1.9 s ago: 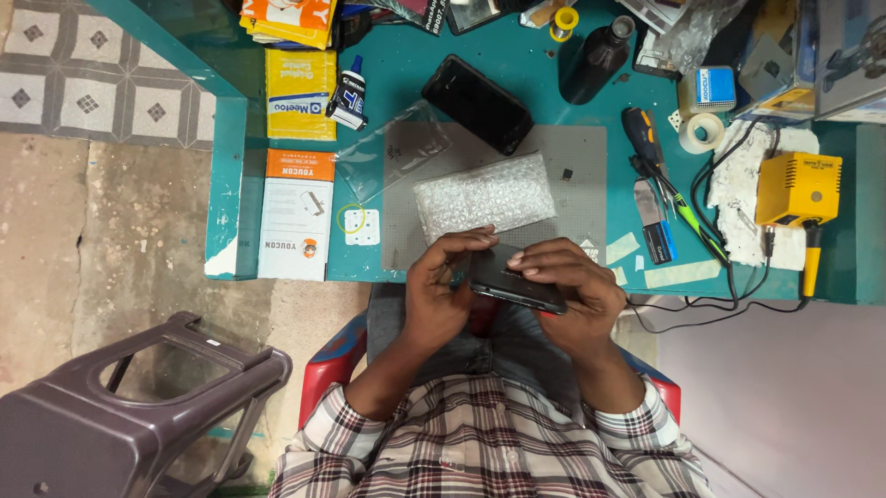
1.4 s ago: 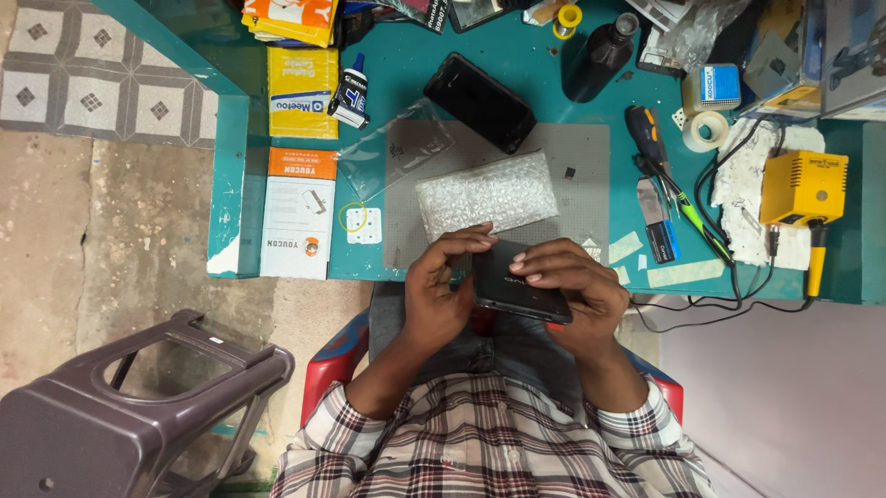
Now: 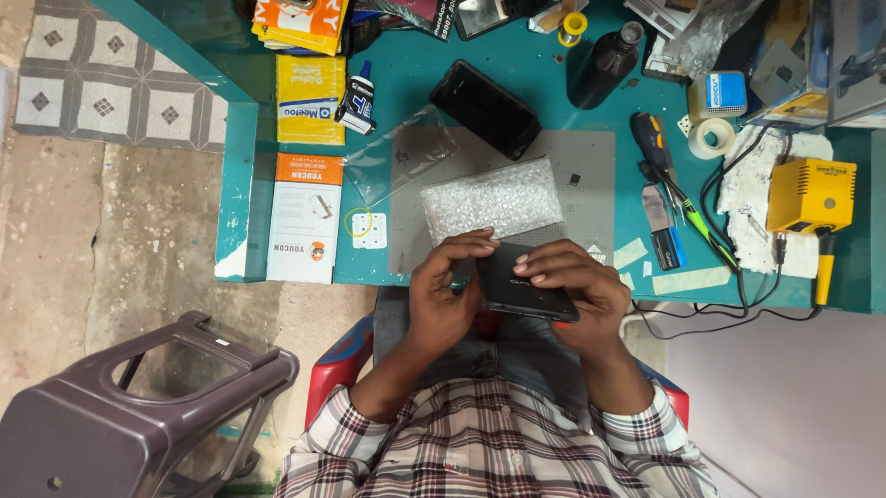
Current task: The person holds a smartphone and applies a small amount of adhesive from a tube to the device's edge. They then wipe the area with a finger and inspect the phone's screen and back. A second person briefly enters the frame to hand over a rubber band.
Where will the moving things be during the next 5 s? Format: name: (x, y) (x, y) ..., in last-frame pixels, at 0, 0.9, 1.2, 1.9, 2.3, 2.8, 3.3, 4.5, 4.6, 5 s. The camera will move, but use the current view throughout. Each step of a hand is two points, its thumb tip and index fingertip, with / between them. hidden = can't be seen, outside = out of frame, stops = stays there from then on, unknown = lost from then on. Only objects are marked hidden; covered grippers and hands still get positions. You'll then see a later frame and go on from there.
smartphone with printed screen film: (526, 284) (538, 238) (552, 234) (540, 197) (495, 174) (499, 195) (503, 202) (505, 161) (490, 171) (434, 185)
left hand: (482, 273)/(488, 254) (540, 267)/(539, 181) (541, 265)/(582, 190) (555, 240)/(552, 173) (516, 161)/(521, 171) (458, 155)/(523, 192) (454, 168)/(532, 187) (495, 214)/(505, 171) (495, 247)/(508, 171) (433, 183)/(455, 152)
right hand: (524, 298)/(538, 281) (517, 259)/(553, 248) (520, 265)/(561, 247) (594, 224)/(565, 203) (540, 261)/(546, 239) (541, 245)/(569, 231) (546, 225)/(569, 210) (560, 196)/(560, 184) (552, 206)/(542, 196) (530, 236)/(504, 228)

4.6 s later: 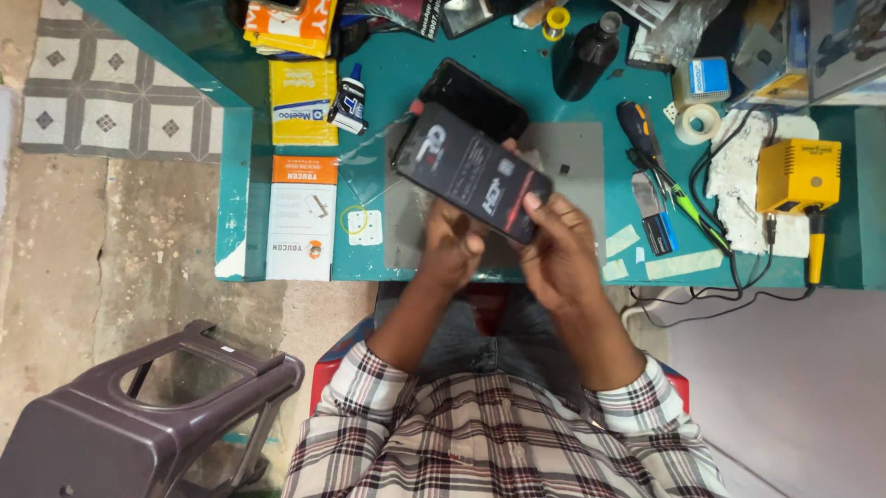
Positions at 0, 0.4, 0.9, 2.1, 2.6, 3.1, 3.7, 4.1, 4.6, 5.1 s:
smartphone with printed screen film: (473, 172) (421, 188) (412, 187) (381, 221) (382, 221) (371, 228) (422, 209) (461, 222) (480, 197) (473, 196)
black and white adhesive tube: (347, 104) (347, 104) (347, 104) (347, 104) (347, 104) (345, 132) (613, 146) (560, 211) (562, 189) (562, 263)
small blue tube cap: (356, 71) (356, 71) (356, 71) (356, 71) (356, 71) (449, 119) (576, 185) (547, 249) (534, 269) (520, 292)
left hand: (479, 242)/(490, 171) (419, 185)/(441, 156) (364, 169)/(421, 151) (332, 212)/(398, 187) (341, 214)/(409, 181) (337, 230)/(402, 186) (460, 219)/(439, 175) (489, 264)/(487, 190) (468, 307)/(476, 262) (539, 322)/(523, 262)
right hand: (535, 203)/(525, 194) (517, 234)/(492, 227) (562, 240)/(559, 222) (375, 129)/(373, 109) (369, 116)/(357, 89) (364, 118)/(339, 102) (597, 158)/(592, 145) (522, 221)/(545, 217) (520, 203)/(531, 195) (577, 251)/(533, 265)

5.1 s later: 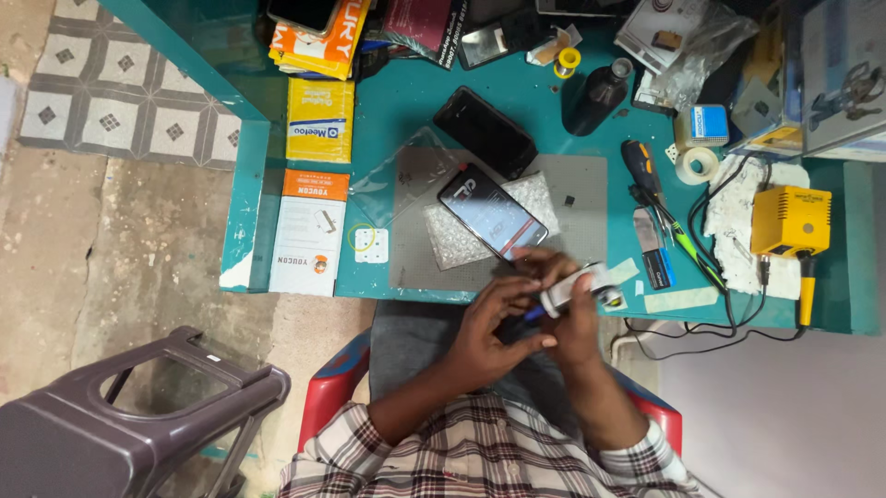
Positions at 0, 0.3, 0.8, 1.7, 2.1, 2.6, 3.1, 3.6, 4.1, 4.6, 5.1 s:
smartphone with printed screen film: (493, 213) (493, 213) (493, 213) (493, 213) (493, 213) (493, 213) (493, 213) (493, 213) (500, 227) (499, 241) (496, 240)
black and white adhesive tube: (576, 288) (561, 305) (517, 311) (469, 309) (491, 291) (488, 307) (487, 299) (514, 280) (597, 273) (614, 278) (646, 304)
small blue tube cap: (533, 314) (516, 325) (479, 339) (466, 305) (498, 261) (468, 293) (455, 287) (409, 241) (395, 184) (395, 184) hidden
left hand: (550, 344)/(537, 284) (530, 333)/(526, 304) (523, 340)/(509, 294) (471, 317)/(470, 279) (481, 311)/(486, 299) (468, 306)/(485, 267) (454, 280)/(458, 271) (426, 239)/(413, 243) (470, 229)/(518, 186) (469, 270)/(517, 229) (479, 283)/(529, 204)
right hand: (593, 277)/(546, 287) (551, 315)/(523, 286) (519, 322)/(553, 292) (482, 330)/(493, 312) (494, 311)/(521, 296) (494, 317)/(485, 307) (490, 312)/(485, 293) (518, 293)/(521, 272) (598, 281)/(596, 266) (616, 285)/(611, 269) (652, 303)/(669, 288)

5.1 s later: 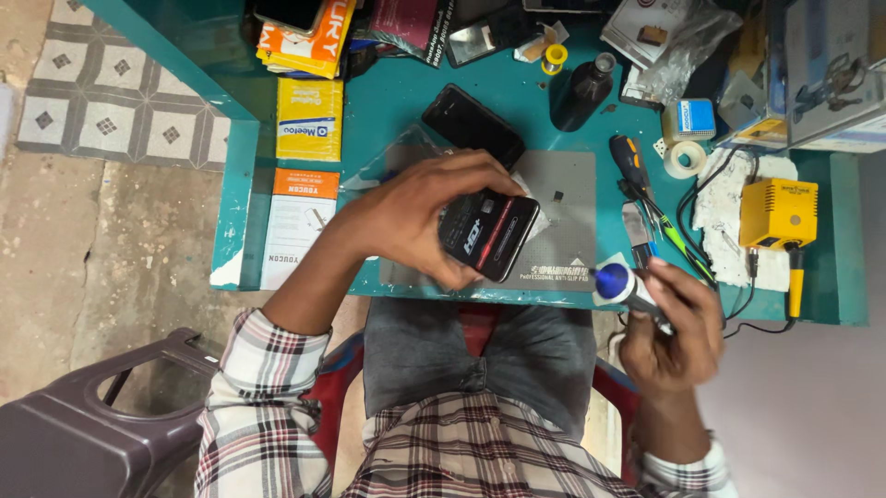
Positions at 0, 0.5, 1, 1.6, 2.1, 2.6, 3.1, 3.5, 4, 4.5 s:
smartphone with printed screen film: (482, 230) (470, 252) (470, 257) (473, 259) stops
black and white adhesive tube: (634, 293) (596, 324) (586, 327) stops
left hand: (468, 274)/(514, 194) (455, 300)/(515, 216) (451, 304)/(516, 223) (454, 314)/(519, 224) stops
right hand: (640, 292)/(656, 276) (616, 328)/(614, 318) (606, 340)/(603, 319) (601, 342)/(601, 321) (601, 344)/(597, 319) (600, 339)/(596, 317) (605, 339)/(600, 317) (603, 340)/(598, 318) (604, 336)/(596, 313) (613, 350)/(602, 322)

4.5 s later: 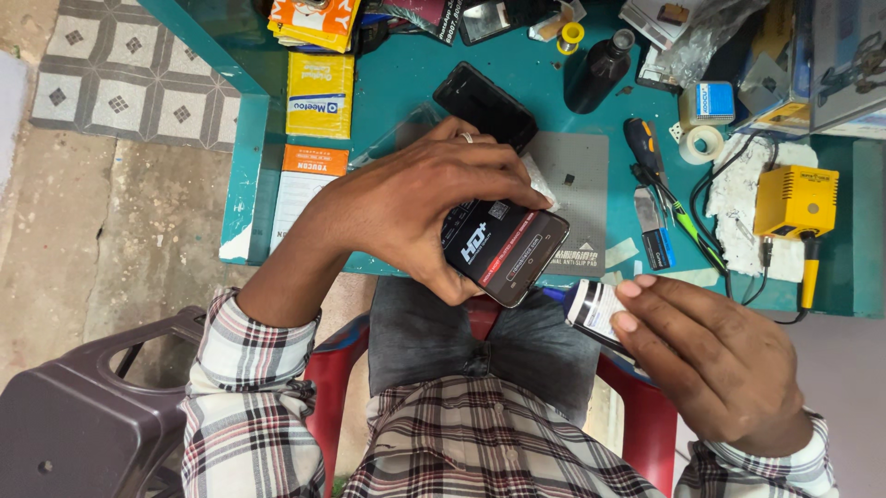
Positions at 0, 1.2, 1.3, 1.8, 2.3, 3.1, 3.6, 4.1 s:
black and white adhesive tube: (602, 311) (594, 314) (598, 307) (600, 303) (657, 300) (598, 328) (600, 320) (650, 295)
right hand: (631, 336)/(621, 306) (621, 331)/(613, 304) (629, 328)/(618, 301) (630, 323)/(620, 295) (662, 319)/(687, 301) (616, 337)/(620, 322) (618, 328)/(618, 317) (659, 304)/(677, 297)

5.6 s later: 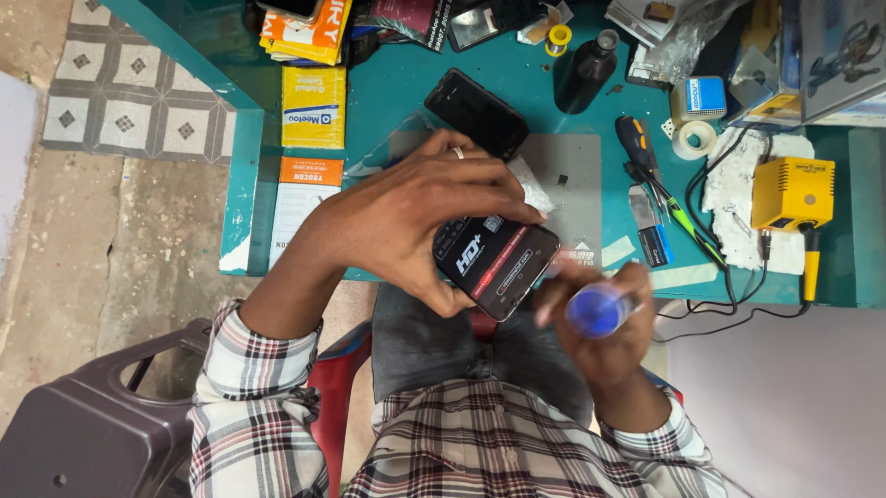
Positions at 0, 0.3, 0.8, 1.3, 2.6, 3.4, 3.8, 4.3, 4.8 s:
smartphone with printed screen film: (486, 256) (484, 260) (487, 258) (494, 266) (508, 239) (494, 274) (486, 253) (483, 238) (487, 232)
black and white adhesive tube: (601, 307) (726, 245) (730, 241) (613, 341) (727, 298) (675, 291) (545, 216) stops
left hand: (455, 304)/(532, 218) (457, 304)/(537, 223) (457, 307)/(523, 221) (461, 310)/(529, 228) (507, 300)/(549, 312) (498, 339)/(533, 363) (501, 327)/(527, 333) (479, 293)/(513, 294) (474, 289)/(500, 245)
right hand: (623, 328)/(606, 294) (737, 272)/(723, 228) (736, 270)/(723, 242) (638, 340)/(608, 313) (734, 307)/(722, 289) (684, 303)/(675, 280) (545, 217)/(555, 203) (557, 198)/(572, 184) (537, 225)/(539, 205)

